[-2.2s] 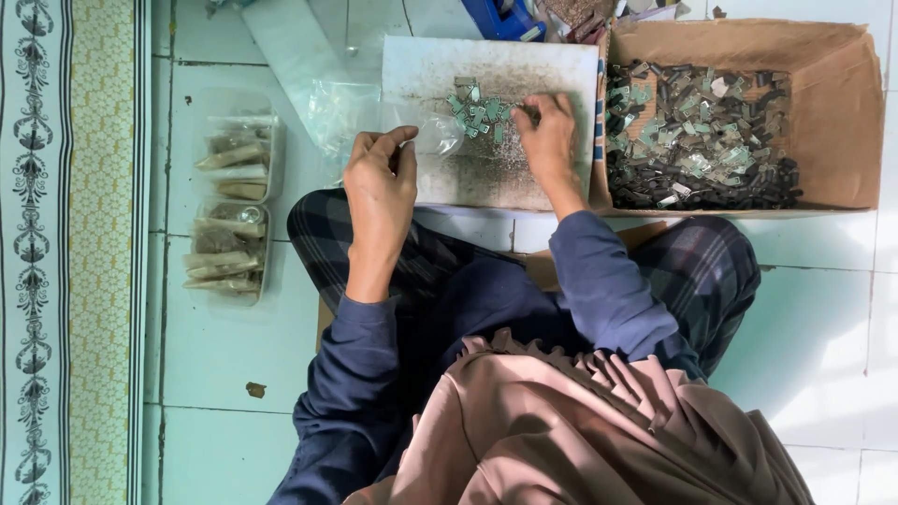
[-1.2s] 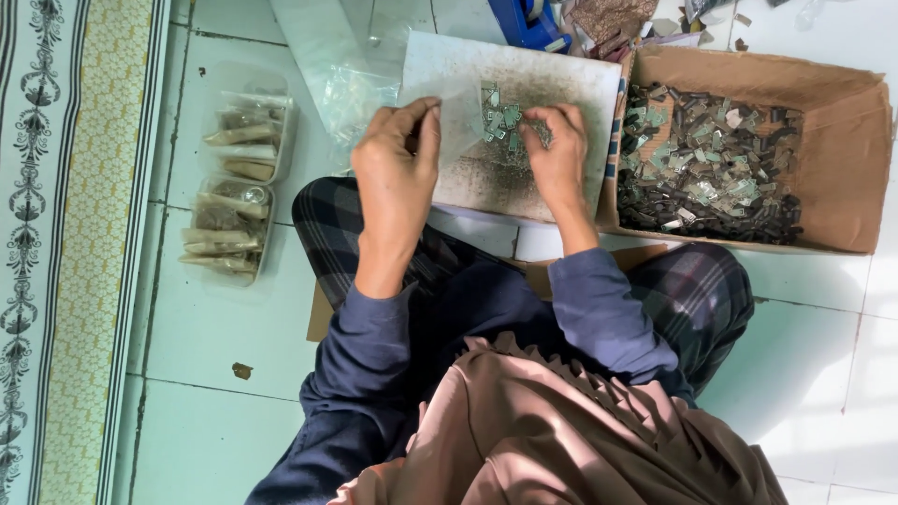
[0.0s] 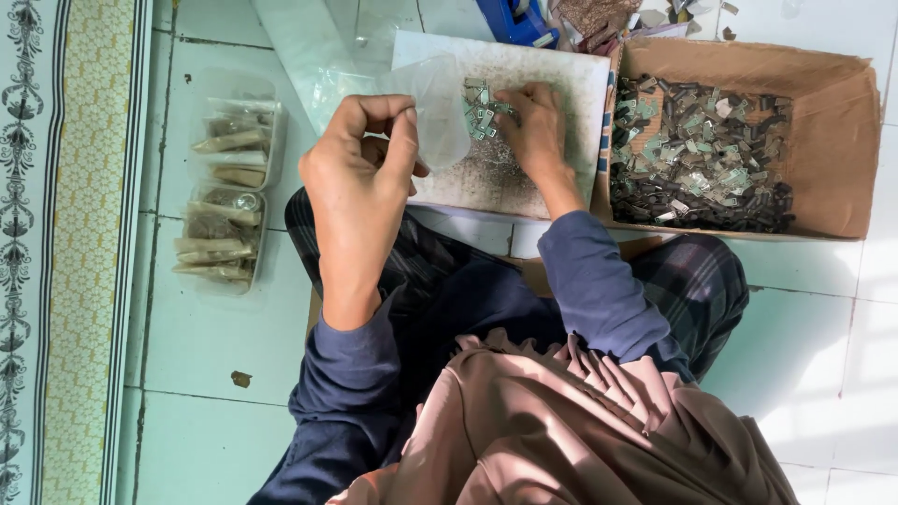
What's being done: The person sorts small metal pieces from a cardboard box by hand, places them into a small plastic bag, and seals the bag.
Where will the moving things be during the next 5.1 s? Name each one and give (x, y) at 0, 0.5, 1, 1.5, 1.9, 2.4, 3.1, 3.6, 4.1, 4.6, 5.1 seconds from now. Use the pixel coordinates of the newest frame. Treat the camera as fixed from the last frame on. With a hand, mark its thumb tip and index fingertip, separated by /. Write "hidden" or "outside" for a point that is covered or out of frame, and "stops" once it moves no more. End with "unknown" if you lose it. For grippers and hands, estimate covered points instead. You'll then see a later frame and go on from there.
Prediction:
small clear plastic bag: (438, 112) (474, 141) (443, 121) (487, 131) (482, 115) (463, 111) (465, 104) (475, 120) (488, 119) (410, 86) (484, 87)
left hand: (409, 119)/(412, 118) (460, 141)/(465, 138) (412, 118)/(416, 115) (460, 123)/(462, 122) (456, 111)/(461, 110) (448, 111)/(453, 108) (443, 103)/(445, 99) (455, 117)/(460, 117) (468, 111)/(473, 111) (385, 87)/(390, 89) (455, 95)/(460, 98)
right hand: (501, 118)/(499, 96) (532, 112)/(530, 104) (521, 118)/(521, 102) (526, 118)/(525, 112) (512, 95)/(510, 82) (516, 130)/(524, 110) (524, 83)/(522, 71) (506, 108)/(509, 105) (519, 95)/(517, 89) (455, 116)/(454, 85) (529, 137)/(520, 127)

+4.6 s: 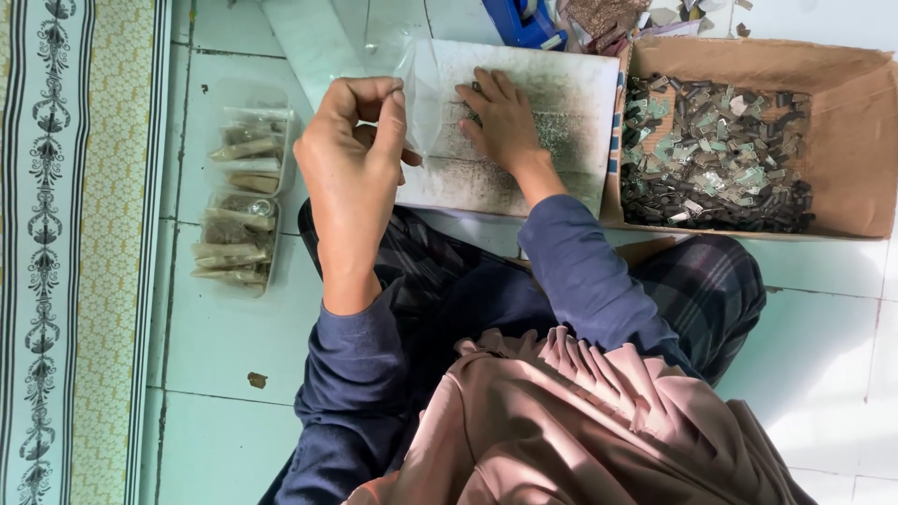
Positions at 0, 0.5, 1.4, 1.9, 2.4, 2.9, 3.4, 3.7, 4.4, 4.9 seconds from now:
small clear plastic bag: (418, 95) (492, 94) (538, 118) (466, 95) (522, 98) (502, 92) (513, 114) (530, 106) (455, 89) (517, 89)
left hand: (394, 98)/(399, 99) (464, 102)/(468, 104) (519, 114)/(521, 113) (452, 82)/(457, 81) (499, 92)/(505, 90) (468, 82)/(471, 78) (486, 117)/(487, 117) (513, 110)/(513, 110) (445, 68)/(445, 66) (497, 75)/(496, 69)
right hand: (465, 120)/(463, 89) (539, 139)/(530, 130) (573, 96)/(577, 76) (562, 128)/(561, 108) (577, 116)/(575, 104) (572, 69)/(565, 59) (539, 136)/(543, 128) (567, 110)/(569, 105) (530, 129)/(537, 106) (545, 132)/(549, 128)

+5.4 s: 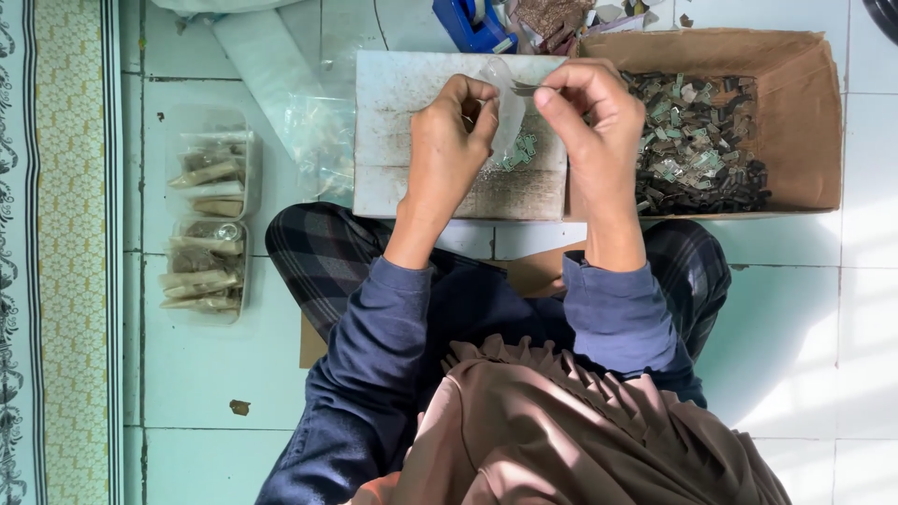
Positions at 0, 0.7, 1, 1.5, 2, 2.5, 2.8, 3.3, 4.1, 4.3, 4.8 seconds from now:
small clear plastic bag: (502, 105) (426, 112) (477, 132) (420, 106) (473, 111) (487, 98) (399, 106) (492, 128) (417, 110) (490, 126) (512, 105)
left hand: (492, 106)/(493, 102) (411, 99)/(414, 96) (456, 122)/(458, 119) (398, 102)/(400, 99) (453, 108)/(457, 109) (460, 94)/(464, 93) (373, 87)/(372, 91) (469, 120)/(473, 118) (399, 99)/(399, 98) (481, 126)/(484, 125) (497, 102)/(499, 102)
right hand: (540, 90)/(542, 86) (514, 129)/(516, 123) (517, 112)/(522, 113) (495, 119)/(496, 104) (504, 127)/(505, 121) (542, 79)/(540, 60) (531, 137)/(530, 118) (548, 121)/(548, 114) (533, 142)/(531, 135) (538, 134)/(537, 130) (528, 117)/(526, 108)

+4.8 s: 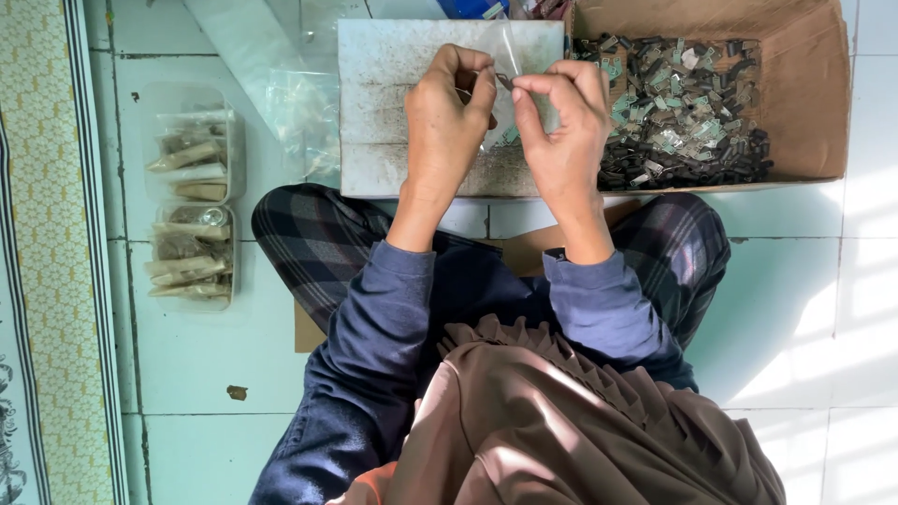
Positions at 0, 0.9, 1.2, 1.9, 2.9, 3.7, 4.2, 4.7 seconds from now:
small clear plastic bag: (502, 77) (491, 102) (485, 95) (491, 95) (406, 96) (486, 97) (429, 88) (474, 81)
left hand: (486, 74)/(489, 74) (464, 99)/(463, 93) (472, 86)/(464, 94) (477, 76)/(468, 82) (391, 58)/(386, 72) (453, 84)/(455, 84) (410, 67)/(409, 74) (451, 70)/(449, 73)
right hand: (520, 90)/(518, 80) (497, 117)/(515, 105) (495, 112)/(507, 104) (497, 74)/(505, 72) (507, 139)/(517, 121) (531, 67)/(535, 47) (521, 134)/(523, 125) (508, 54)/(506, 37)

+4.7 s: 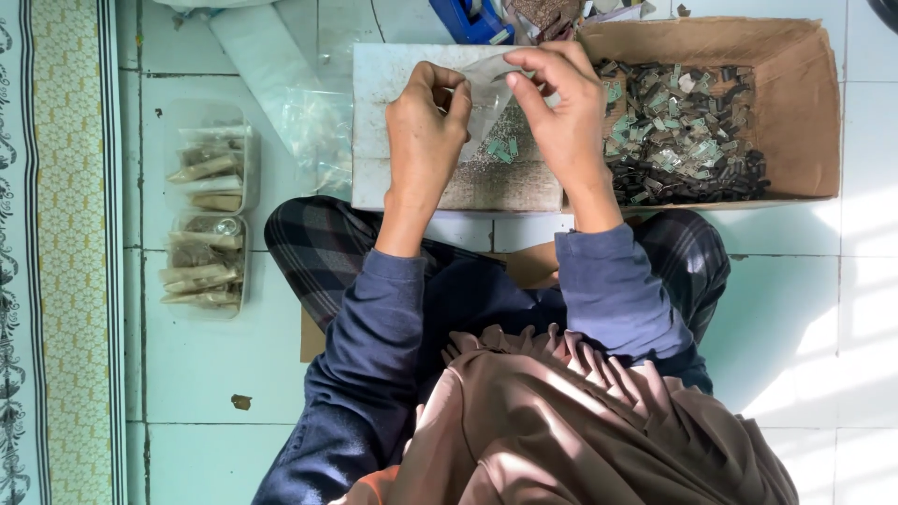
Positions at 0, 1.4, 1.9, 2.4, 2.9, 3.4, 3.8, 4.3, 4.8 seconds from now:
small clear plastic bag: (484, 98) (471, 98) (471, 113) (486, 98) (450, 95) (477, 107) stops
left hand: (462, 87)/(460, 91) (437, 86)/(437, 92) (435, 95)/(434, 102) (459, 80)/(459, 88) (406, 68)/(403, 76) (444, 90)/(442, 96) stops
right hand: (515, 74)/(514, 59) (524, 76)/(526, 58) (505, 157)/(506, 151) (538, 100)/(544, 99) (523, 107)/(527, 101) (496, 154)/(505, 153) (540, 118)/(546, 114) (517, 103)/(521, 99) (501, 134)/(508, 133)

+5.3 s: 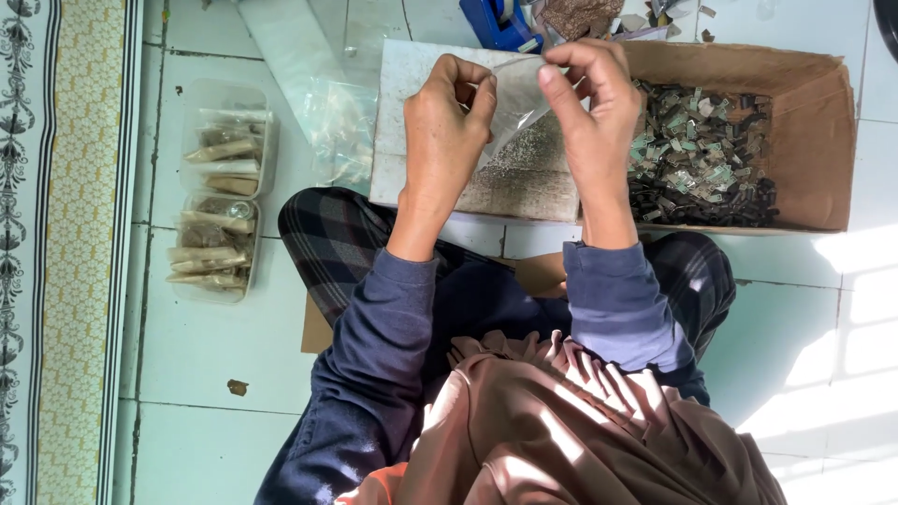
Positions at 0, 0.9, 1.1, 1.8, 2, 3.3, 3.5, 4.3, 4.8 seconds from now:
small clear plastic bag: (512, 98) (534, 71) (538, 59) (505, 193) stops
left hand: (489, 81)/(486, 87) (437, 110)/(439, 100) (434, 130)/(437, 122) (475, 203)/(494, 189) (476, 200)/(489, 187) (465, 193)/(489, 181) (471, 188)/(495, 175) (475, 183)/(485, 169) (482, 229)/(499, 213)
right hand: (546, 72)/(552, 59) (543, 71)/(520, 39) (531, 86)/(508, 98) (562, 181)/(524, 165) (541, 155)/(517, 131) (538, 168)/(512, 148) (540, 177)/(517, 161) (550, 190)/(527, 174) (526, 232)/(510, 207)

